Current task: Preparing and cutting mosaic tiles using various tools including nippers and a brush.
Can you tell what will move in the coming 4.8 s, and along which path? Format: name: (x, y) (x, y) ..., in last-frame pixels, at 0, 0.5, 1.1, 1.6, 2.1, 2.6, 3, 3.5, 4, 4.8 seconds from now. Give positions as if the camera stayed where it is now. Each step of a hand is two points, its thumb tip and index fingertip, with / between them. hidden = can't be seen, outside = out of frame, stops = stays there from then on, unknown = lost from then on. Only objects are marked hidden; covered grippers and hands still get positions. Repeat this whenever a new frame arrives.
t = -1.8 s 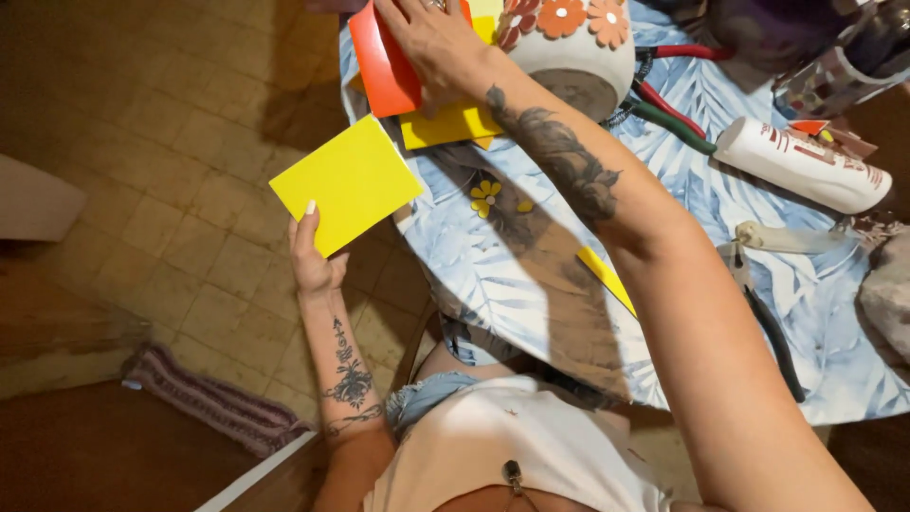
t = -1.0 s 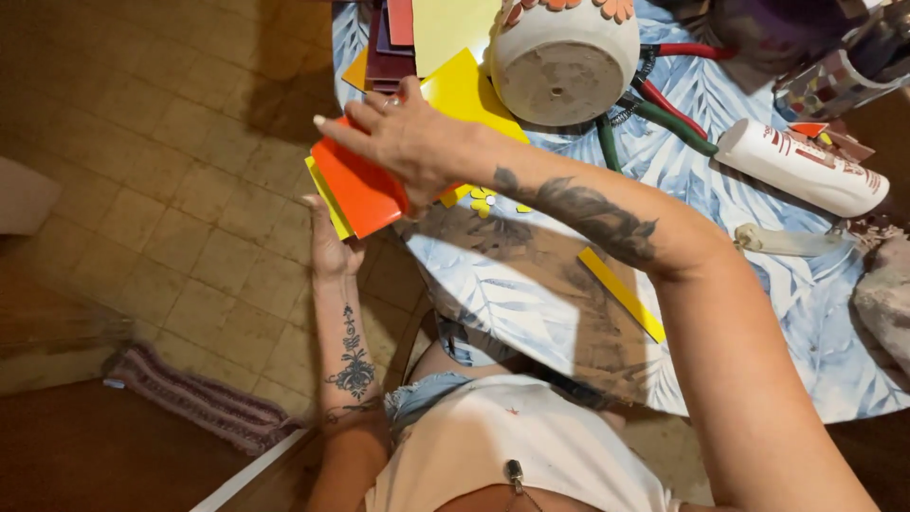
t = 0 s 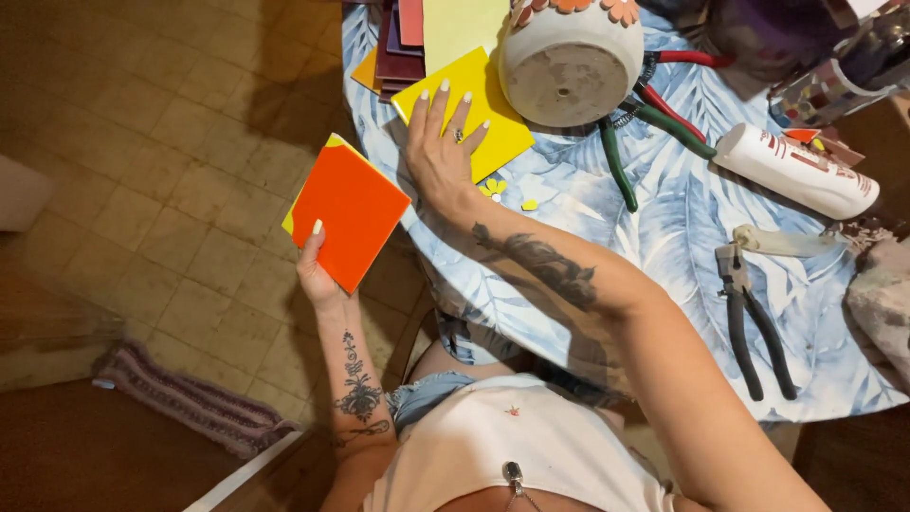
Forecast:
lemon yellow square tile: (291, 219) (235, 156) (229, 211) (328, 159) (368, 160) (372, 156) (384, 171) stops
red-orange square tile: (350, 213) (271, 229) (301, 203) (399, 166) (437, 153) stops
golden yellow square tile: (466, 121) (404, 161) (419, 154) (464, 196) stops
flower mosaic pot: (572, 57) (572, 57) (572, 57) (572, 57) (572, 57) (569, 38) (572, 39) (571, 46) (583, 58) (589, 102)
left hand: (318, 226)/(319, 202) (247, 248)/(242, 227) (272, 206)/(251, 186) (374, 156)/(353, 155) (390, 158)/(358, 215) (398, 154)/(346, 205) (411, 142)/(357, 165) (532, 106)/(492, 96) (540, 121)/(502, 112) (519, 161)/(511, 119)
right hand: (435, 134)/(422, 99) (377, 208)/(351, 177) (385, 196)/(372, 168) (447, 290)/(451, 267) (634, 68)/outside (626, 78)/outside (610, 80)/outside (612, 99)/outside (613, 135)/outside (625, 178)/(728, 33)

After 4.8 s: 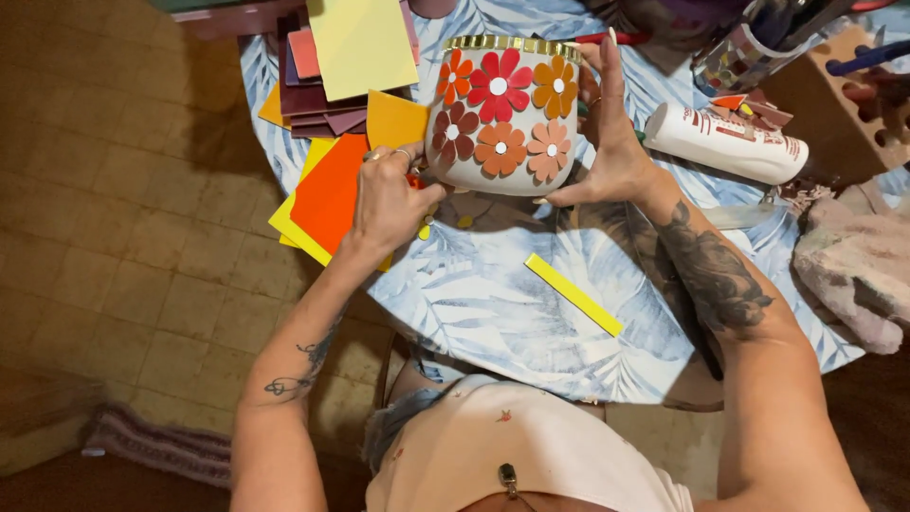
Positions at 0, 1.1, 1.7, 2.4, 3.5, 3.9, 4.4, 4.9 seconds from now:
flower mosaic pot: (503, 115) (488, 138) (491, 139) (495, 142) (514, 142) (508, 135) stops
green-handled nippers: (543, 137) (543, 137) (543, 137) (543, 137) (543, 137) (630, 169) (606, 171) (651, 149)
left hand: (442, 187)/(426, 145) (468, 201)/(433, 137) (464, 206)/(428, 141) (465, 207)/(428, 140) (495, 217)/(446, 134) (499, 215)/(446, 116) (492, 208)/(443, 115) (484, 212)/(440, 131)
right hand: (545, 196)/(612, 42) (545, 171)/(552, 101) (544, 150)/(595, 80) (598, 148)/(559, 42) (582, 126)/(567, 134) (576, 117)/(566, 129) (602, 150)/(597, 134) (551, 212)/(573, 128)

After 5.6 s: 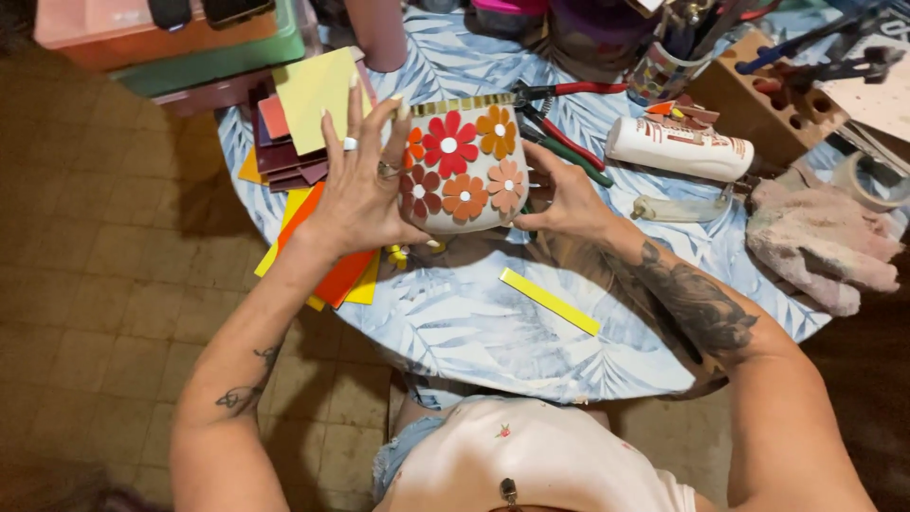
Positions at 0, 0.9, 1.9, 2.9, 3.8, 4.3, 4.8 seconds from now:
red-handled nippers: (549, 108) (552, 104) (650, 72) (894, 98) (846, 103) stops
green-handled nippers: (557, 151) (557, 151) (557, 151) (557, 151) (557, 151) (555, 157) (722, 245)
left hand: (441, 246)/(404, 114) (434, 240)/(369, 123) (431, 242)/(379, 121) (427, 243)/(379, 123) (431, 242)/(376, 124) (430, 243)/(378, 131) (442, 245)/(389, 136)
right hand: (509, 219)/(515, 140) (558, 157)/(564, 140) (676, 73)/(679, 34) outside (634, 141)/(645, 113) (542, 195)/(576, 138) (711, 287)/(768, 242)

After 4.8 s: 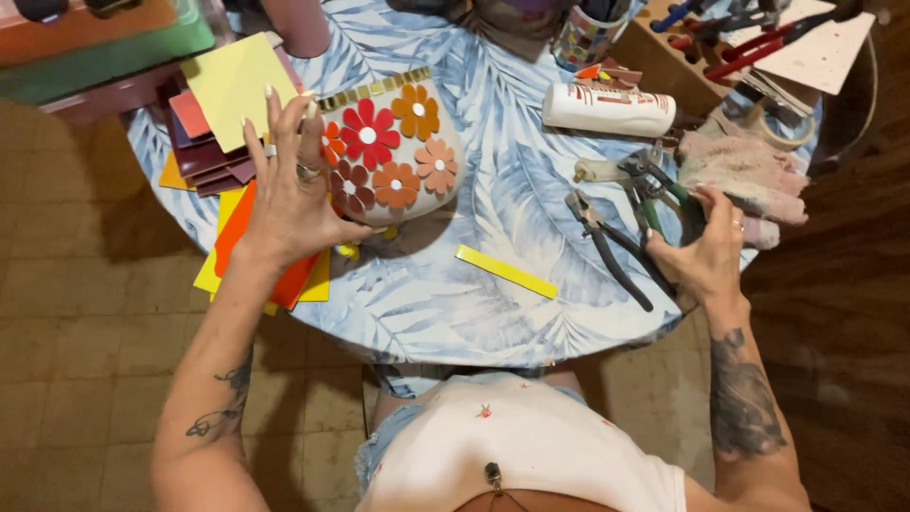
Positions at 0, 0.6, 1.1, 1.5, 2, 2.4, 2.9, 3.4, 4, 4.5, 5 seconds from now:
flower mosaic pot: (385, 149) (381, 152) (384, 146) (393, 109) (399, 45) (401, 51) (408, 58) (403, 66) (405, 107) stops
narrow yellow tile strip: (506, 272) (506, 272) (506, 272) (506, 272) (506, 272) (506, 272) (506, 272) (506, 272) (506, 272) (504, 270) (518, 290)
left hand: (392, 229)/(316, 115) (370, 231)/(320, 108) (374, 233)/(314, 153) (388, 190)/(338, 109) (379, 121)/(342, 43) (379, 120)/(343, 63) (394, 114)/(350, 78) (374, 138)/(338, 69) (358, 143)/(334, 76) (466, 308)/(441, 241) (508, 295)/(508, 276)
right hand: (654, 237)/(699, 188) (449, 65)/(424, 46) (432, 77)/(402, 107) (450, 50)/(414, 82) (453, 1)/(413, 3) (461, 14)/(425, 13) (465, 34)/(435, 28) (465, 41)/(444, 49) (487, 51)/(469, 50) (538, 293)/(543, 269) (536, 305)/(542, 289)

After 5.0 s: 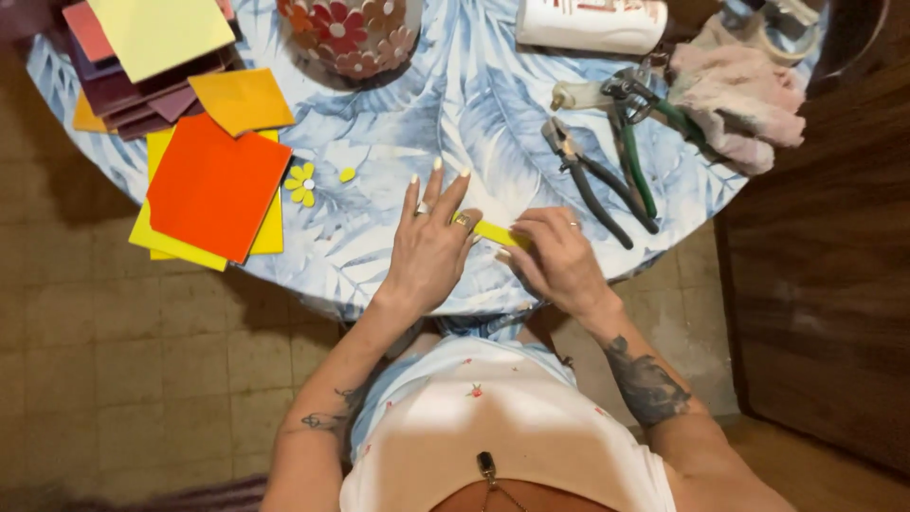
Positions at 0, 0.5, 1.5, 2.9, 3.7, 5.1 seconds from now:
green-handled nippers: (638, 114) (643, 109) (434, 194) (369, 196) stops
narrow yellow tile strip: (491, 230) (504, 227) (449, 327) (425, 266) stops
small yellow tile petal: (347, 175) (347, 175) (347, 175) (325, 175) (314, 172) (317, 177)
left hand: (476, 235)/(476, 215) (486, 234)/(477, 229) (428, 326)/(429, 313) (386, 265)/(389, 257) stops
right hand: (506, 245)/(512, 227) (644, 152)/(656, 151) (459, 229)/(479, 220) (319, 176)/(316, 162) (293, 151)/(286, 155) (296, 158)/(283, 161)

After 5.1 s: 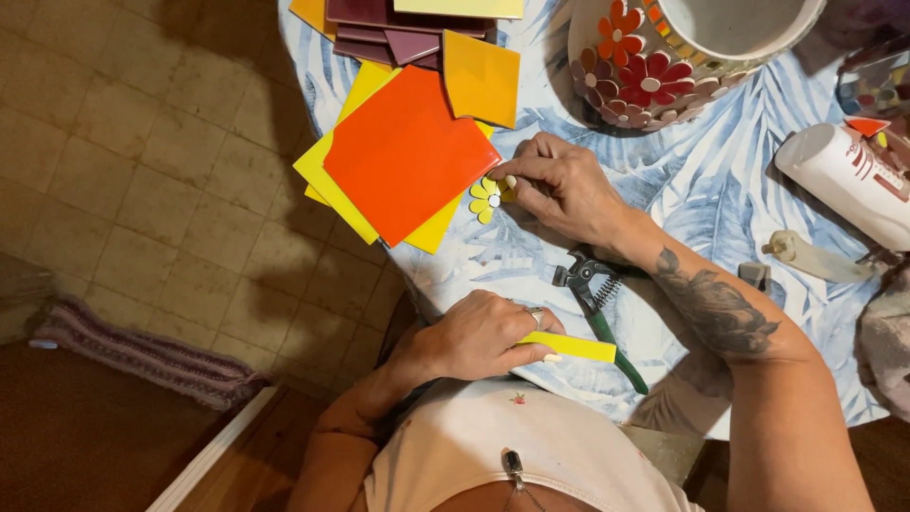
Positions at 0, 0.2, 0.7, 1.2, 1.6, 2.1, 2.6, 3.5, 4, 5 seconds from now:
green-handled nippers: (596, 289) (596, 289) (596, 289) (607, 295) (820, 334) (715, 326) (718, 338) (715, 342) (706, 323) (704, 328)
narrow yellow tile strip: (567, 346) (566, 345) (568, 346) (571, 347) (586, 298) (617, 313) (631, 329) (638, 331) (629, 320) (626, 322)
left hand: (550, 349)/(552, 326) (550, 348)/(549, 327) (552, 349)/(552, 325) (557, 359)/(560, 341) (568, 312)/(595, 292) (594, 318)/(622, 306) (615, 319)/(620, 318) (626, 328)/(631, 333) (629, 324)/(632, 326) (615, 323)/(620, 324)
right hand: (512, 179)/(495, 172) (517, 186)/(501, 177) (527, 214)/(508, 209) (599, 349)/(620, 337) (820, 378)/(846, 423) (692, 362)/(719, 296) (746, 362)/(725, 319) (734, 355)/(719, 318) (728, 336)/(714, 312) (723, 343)/(707, 298)

